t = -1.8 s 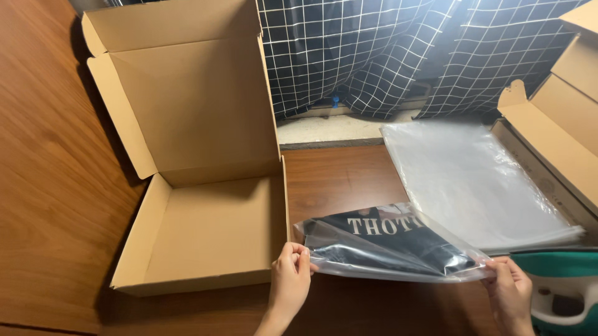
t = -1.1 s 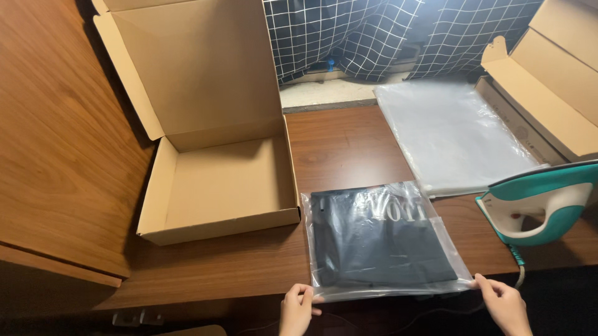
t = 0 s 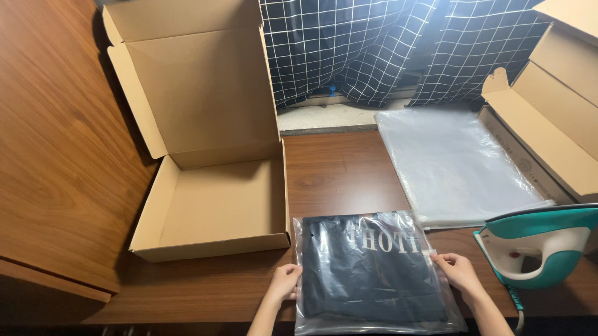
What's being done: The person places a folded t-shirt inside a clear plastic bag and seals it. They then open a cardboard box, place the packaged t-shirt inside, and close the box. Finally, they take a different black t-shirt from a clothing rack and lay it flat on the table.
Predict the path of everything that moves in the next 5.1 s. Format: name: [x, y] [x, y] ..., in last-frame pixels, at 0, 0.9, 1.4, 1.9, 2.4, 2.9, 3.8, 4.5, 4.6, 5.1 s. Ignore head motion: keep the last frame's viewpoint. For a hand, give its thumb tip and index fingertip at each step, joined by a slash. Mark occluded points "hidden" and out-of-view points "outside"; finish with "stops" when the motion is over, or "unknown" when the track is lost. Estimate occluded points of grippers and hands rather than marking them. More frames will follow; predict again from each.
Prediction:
folded black t-shirt in clear plastic bag: [372, 271] [373, 277] [375, 274] [343, 230] [236, 185] [211, 183] [225, 200] [217, 192] [215, 191] [229, 202]
brown cardboard mailer box: [215, 182] [215, 182] [215, 182] [215, 182] [215, 182] [215, 182] [215, 182] [215, 182] [215, 182] [226, 153]
left hand: [300, 267]/[305, 271] [298, 273]/[294, 272] [306, 269]/[310, 275] [260, 229]/[262, 237] [160, 184]/[165, 186] [157, 182]/[160, 185] [177, 210]/[179, 203] [168, 195]/[169, 179] [160, 187]/[162, 169] [167, 199]/[165, 199]
right hand: [432, 254]/[432, 263] [437, 260]/[433, 262] [431, 255]/[428, 254] [423, 214]/[418, 209] [309, 161]/[304, 161] [263, 172]/[264, 168] [267, 190]/[272, 185] [263, 184]/[271, 173] [263, 173]/[269, 160] [285, 179]/[288, 163]

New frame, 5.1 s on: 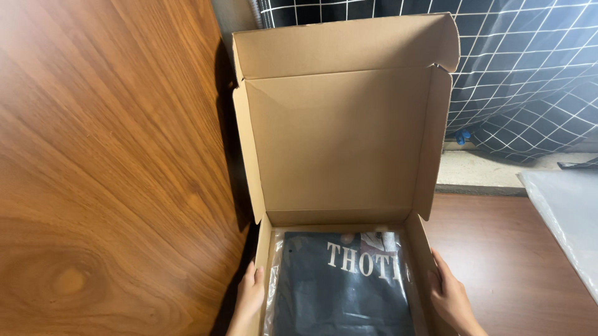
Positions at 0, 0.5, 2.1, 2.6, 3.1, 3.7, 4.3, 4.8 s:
folded black t-shirt in clear plastic bag: [341, 287] [370, 278] [369, 230] [368, 258] [382, 244] [378, 285] hidden hidden
brown cardboard mailer box: [340, 219] [369, 210] [373, 191] [388, 207] [397, 224] [388, 264] [374, 249] [373, 252]
left hand: [260, 268]/[253, 262] [288, 262]/[282, 254] [310, 207]/[282, 194] [314, 210]/[296, 193] [289, 183]/[263, 145] [279, 262]/[293, 258] [283, 288]/[296, 281] [284, 297]/[296, 292]
right hand: [433, 277]/[431, 250] [466, 274]/[462, 258] [434, 209]/[454, 187] [436, 211]/[434, 208] [553, 180]/[566, 143] [525, 274]/[501, 256] [485, 306]/[468, 297] [490, 305]/[470, 296]

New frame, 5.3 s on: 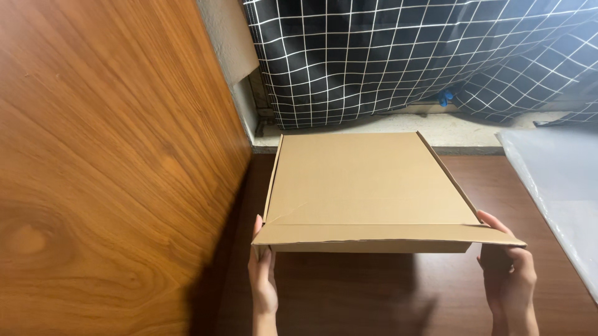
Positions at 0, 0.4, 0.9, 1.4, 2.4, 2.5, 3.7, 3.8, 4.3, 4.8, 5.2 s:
brown cardboard mailer box: [364, 191] [368, 190] [371, 188] [369, 186] [365, 191] [366, 191] [360, 203] [360, 204] [365, 222] [406, 271] outside
left hand: [268, 249]/[257, 220] [244, 255]/[253, 224] [274, 253]/[275, 235] [268, 247]/[252, 226] [276, 248]/[257, 228] [275, 247]/[256, 229] [281, 245]/[272, 235] [281, 246]/[273, 235] [280, 265]/[276, 254] outside outside
right hand: [511, 249]/[483, 214] [517, 257]/[491, 210] [516, 248]/[503, 213] [510, 256]/[504, 216] [474, 245]/[490, 222] [472, 245]/[488, 223] [445, 243]/[451, 237] [446, 243]/[456, 237] [461, 260]/[457, 262] [512, 289]/[509, 286] [543, 319]/[535, 310]

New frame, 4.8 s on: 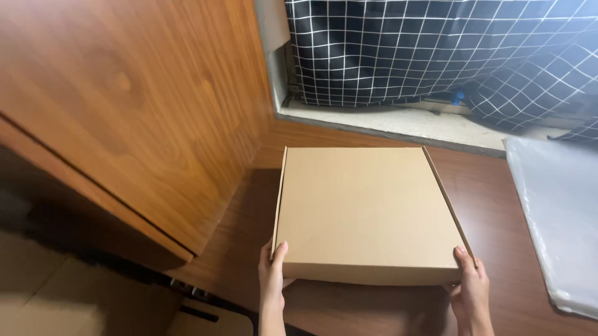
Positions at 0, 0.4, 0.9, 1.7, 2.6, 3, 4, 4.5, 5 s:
brown cardboard mailer box: [366, 210] [355, 235] [315, 284] outside outside outside outside outside outside
left hand: [284, 244]/[280, 239] [278, 335]/[268, 320] outside outside outside outside outside outside outside
right hand: [458, 248]/[459, 250] [471, 268]/[469, 264] [439, 317]/[436, 309] outside [226, 330]/[229, 326] [237, 332]/[244, 325] [229, 324]/[234, 320] [234, 322]/[241, 320] [234, 326]/[244, 318]

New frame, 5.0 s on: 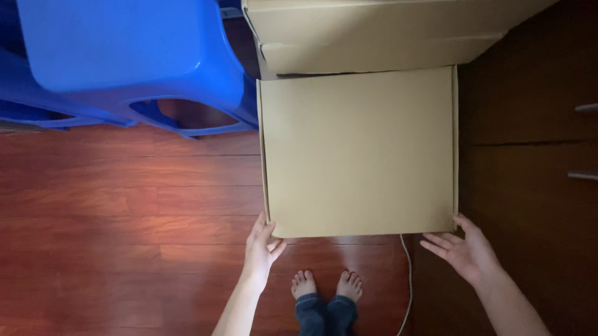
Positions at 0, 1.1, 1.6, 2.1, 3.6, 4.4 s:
left hand: [272, 224]/[264, 213] outside/[231, 302] unknown
right hand: [453, 217]/[457, 215] outside/[580, 320] unknown

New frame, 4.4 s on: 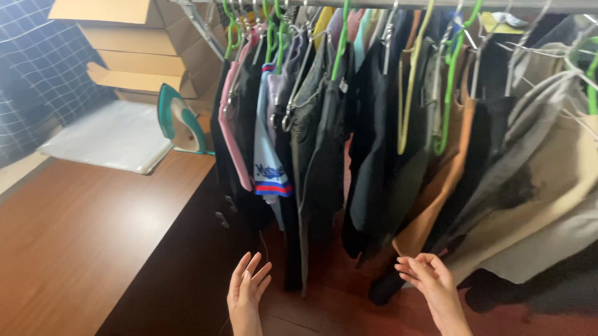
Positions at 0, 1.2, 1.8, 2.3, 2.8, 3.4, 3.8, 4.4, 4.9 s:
black t-shirt: [369, 177] [369, 177] [377, 135] [375, 137] [375, 158] [387, 196] [379, 199] [365, 195] [370, 189]
silver metal hanger: [388, 45] [388, 45] [388, 45] [388, 45] [388, 45] [395, 64] [390, 65] [389, 44] [395, 38]
left hand: [247, 271]/[250, 254] [387, 228]/[391, 217] [396, 139]/[388, 138] [390, 149]/[385, 155] [390, 183]/[382, 188] [405, 105]/[406, 97] [393, 94]/[401, 100] [368, 35]/[405, 36] [392, 35]/[415, 33]
right hand: [415, 260]/[416, 264] [537, 267]/[532, 277] [429, 170]/[414, 157] [397, 112]/[395, 94] [393, 107]/[393, 94] [394, 127]/[409, 140] [384, 155]/[397, 161] [372, 136]/[376, 147] [390, 124]/[393, 136]

